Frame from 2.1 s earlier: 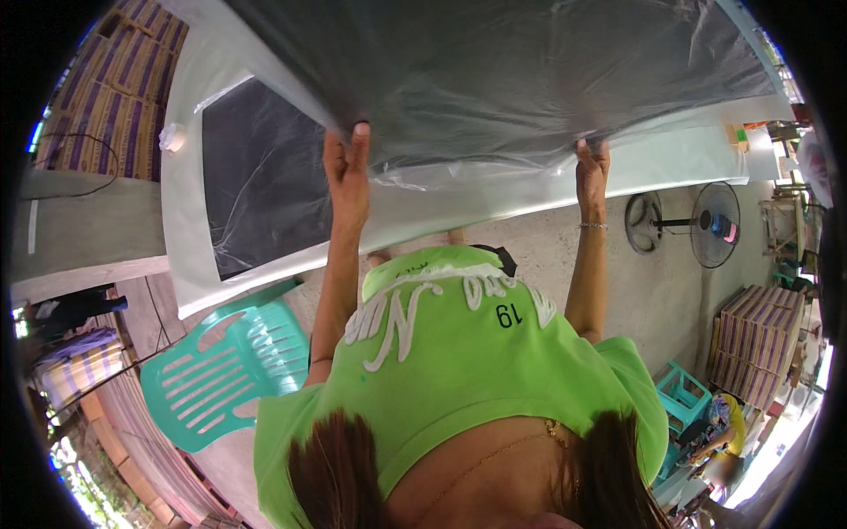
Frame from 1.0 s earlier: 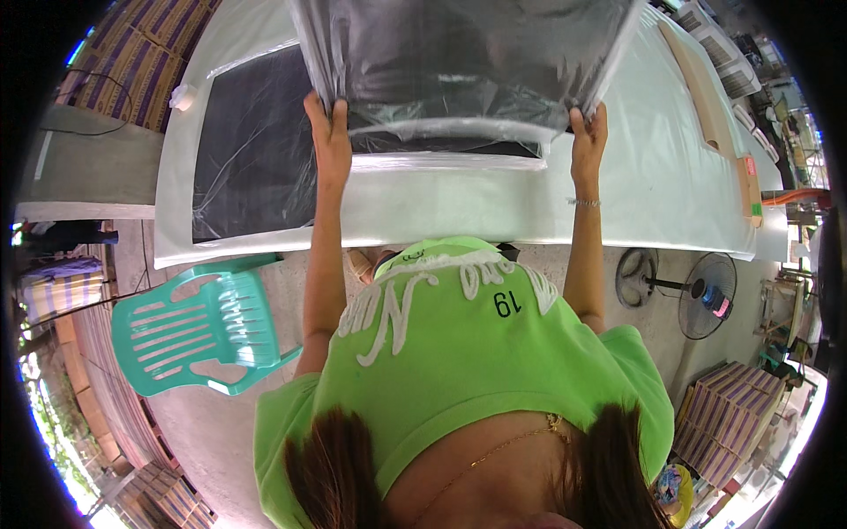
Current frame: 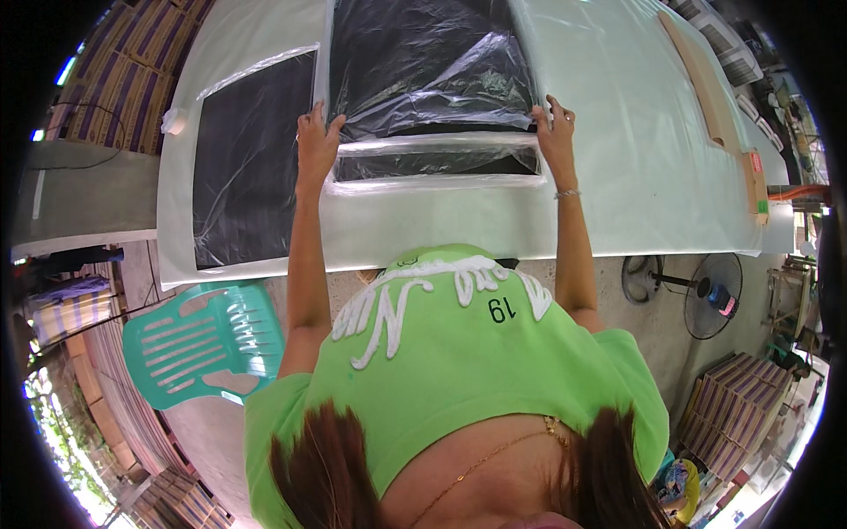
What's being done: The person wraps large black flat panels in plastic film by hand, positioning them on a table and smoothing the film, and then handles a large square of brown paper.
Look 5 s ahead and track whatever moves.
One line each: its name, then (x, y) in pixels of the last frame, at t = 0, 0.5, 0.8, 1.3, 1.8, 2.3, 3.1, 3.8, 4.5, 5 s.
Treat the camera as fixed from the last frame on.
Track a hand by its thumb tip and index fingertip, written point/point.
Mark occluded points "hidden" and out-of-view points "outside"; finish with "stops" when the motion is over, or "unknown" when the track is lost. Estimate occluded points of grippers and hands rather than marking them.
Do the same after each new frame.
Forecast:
black panel in plastic film: (249, 159) (249, 159) (249, 159) (249, 159) (249, 159) (249, 159) (260, 164) (239, 159) (199, 141) (152, 161)
left hand: (344, 120)/(321, 103) (342, 152)/(341, 104) (338, 149)/(343, 103) (337, 148)/(342, 105) (342, 152)/(342, 102) (344, 151)/(342, 102) (214, 201)/(196, 203) (190, 183)/(190, 181) (118, 186)/(122, 167) (46, 193)/(48, 174)
right hand: (531, 110)/(547, 97) (533, 141)/(530, 112) (533, 138)/(532, 115) (531, 138)/(532, 115) (526, 143)/(526, 104) (526, 141)/(532, 104) (298, 192)/(323, 159) (287, 164)/(295, 144) (339, 164)/(359, 126) (283, 24)/outside

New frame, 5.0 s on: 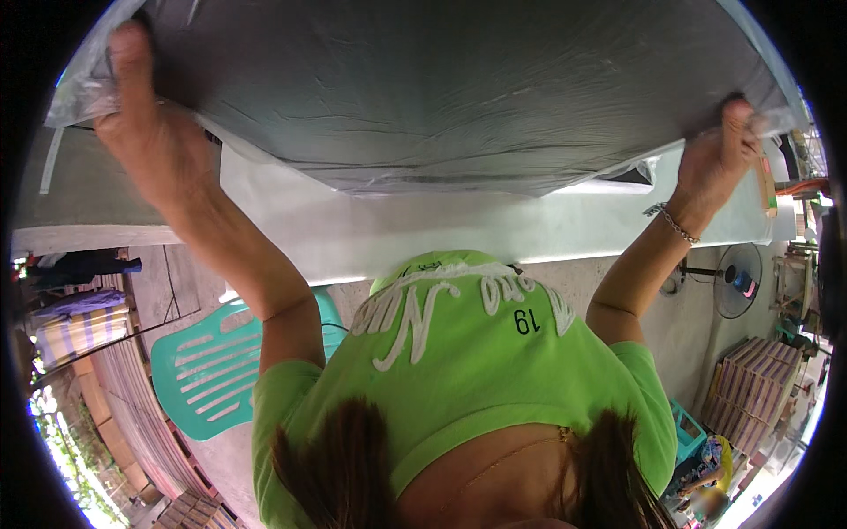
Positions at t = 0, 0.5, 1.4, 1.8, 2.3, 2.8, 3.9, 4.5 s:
black panel in plastic film: (437, 79) (453, 69) (378, 97) (381, 162) (373, 182) (380, 171) (378, 180) (388, 161)
left hand: (144, 36)/(140, 29) (354, 164)/(350, 155) (327, 224)/(317, 212) (326, 273)/(324, 268) (325, 290)/(329, 296) (319, 274)/(316, 282) (300, 276)/(307, 283) (297, 191)/(291, 195)
right hand: (727, 104)/(727, 97) (575, 154)/(573, 138) (497, 171)/(494, 161) (488, 220)/(489, 203) (502, 238)/(509, 242) (513, 213)/(513, 214) (523, 205)/(522, 203) (473, 164)/(494, 136)

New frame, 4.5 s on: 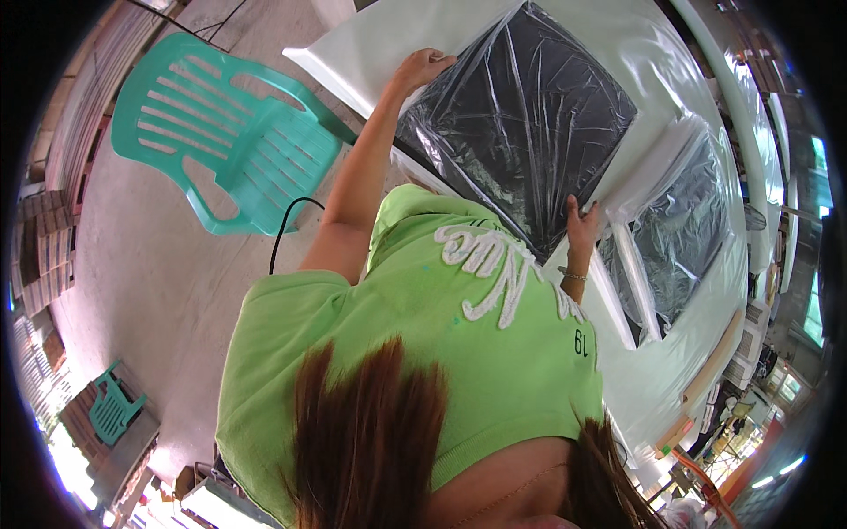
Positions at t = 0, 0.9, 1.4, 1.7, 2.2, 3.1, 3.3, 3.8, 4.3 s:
black panel in plastic film: (527, 126) (602, 114) (674, 117) (711, 110) (712, 77) (639, 68) (638, 80) (622, 78) (690, 208)
left hand: (457, 59)/(441, 54) (468, 18)/(474, 13) outside unknown
right hand: (569, 199)/(598, 203) (655, 235)/(665, 224) (712, 279)/(720, 265) (782, 314)/(783, 296) (805, 289)/(804, 265) (630, 224)/(634, 214) (596, 233)/(600, 225) (576, 231)/(578, 227) (648, 305)/(644, 301)

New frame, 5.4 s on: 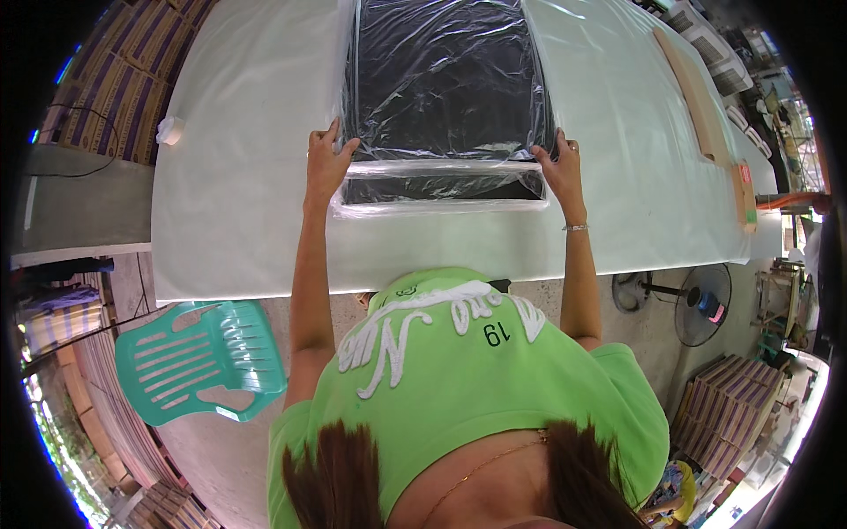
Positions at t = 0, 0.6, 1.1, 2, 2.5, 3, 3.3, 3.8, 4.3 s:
left hand: (359, 142)/(337, 120) (348, 168)/(350, 120) (349, 176)/(346, 127) (358, 175)/(348, 119) (342, 95)/(332, 98) (330, 103)/(340, 108) (328, 167)/(320, 153) (339, 170)/(320, 149) (330, 168)/(322, 151)
right hand: (534, 149)/(560, 130) (542, 168)/(539, 126) (535, 170)/(536, 125) (533, 175)/(542, 133) (553, 104)/(536, 106) (549, 108)/(521, 115) (548, 169)/(548, 161) (553, 172)/(550, 166) (543, 222)/(542, 214)

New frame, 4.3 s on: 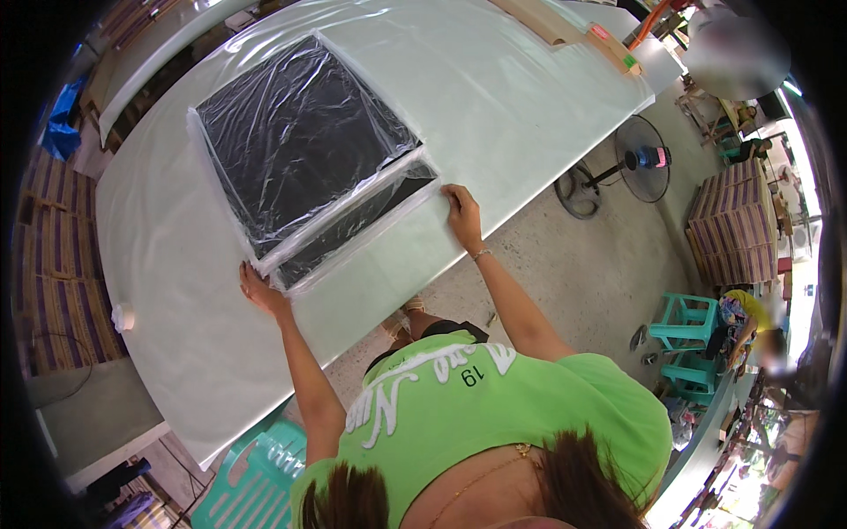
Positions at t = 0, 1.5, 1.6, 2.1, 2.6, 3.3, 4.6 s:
left hand: (263, 269)/(248, 260) (305, 309)/(293, 307) (304, 309)/(293, 307) (331, 266)/(315, 277) (348, 238)/(334, 255) (390, 216)/(376, 233) (540, 43)/(543, 34)
right hand: (451, 195)/(446, 190) (494, 244)/(478, 227) (502, 248)/(487, 230) (524, 213)/(513, 204) (560, 141)/(554, 135) (604, 114)/(598, 107) (602, 112)/(601, 109)

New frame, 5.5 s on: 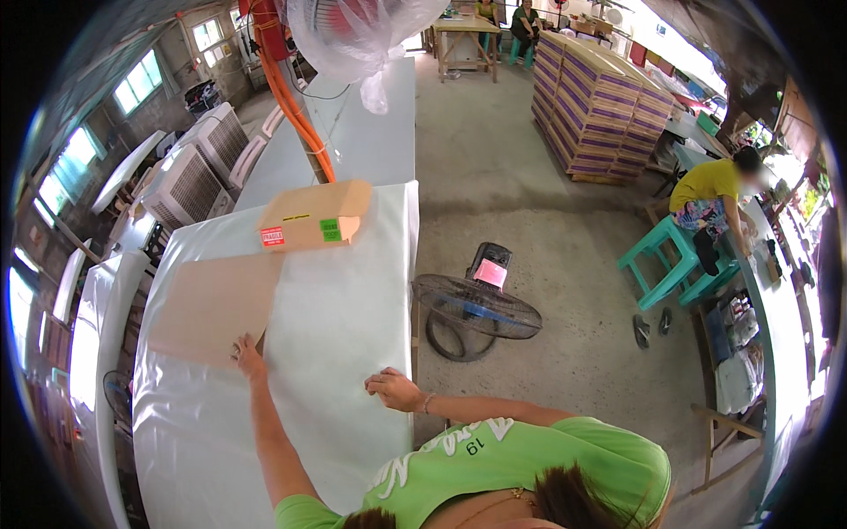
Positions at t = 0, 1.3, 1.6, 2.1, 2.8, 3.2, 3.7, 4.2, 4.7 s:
large brown paper sheet: (216, 308) (288, 370) (278, 422) (284, 494) (299, 486) (300, 483) (300, 485) (309, 487) (310, 498)
left hand: (253, 354)/(245, 334) (348, 464)/(324, 447) (343, 495)/(312, 487) outside outside outside outside outside outside
right hand: (379, 389)/(372, 392) (345, 360)/(338, 357) (298, 416)/(294, 410) outside outside (396, 520)/(380, 513) (399, 518)/(382, 516) (405, 510)/(386, 511) (394, 487)/(383, 485)

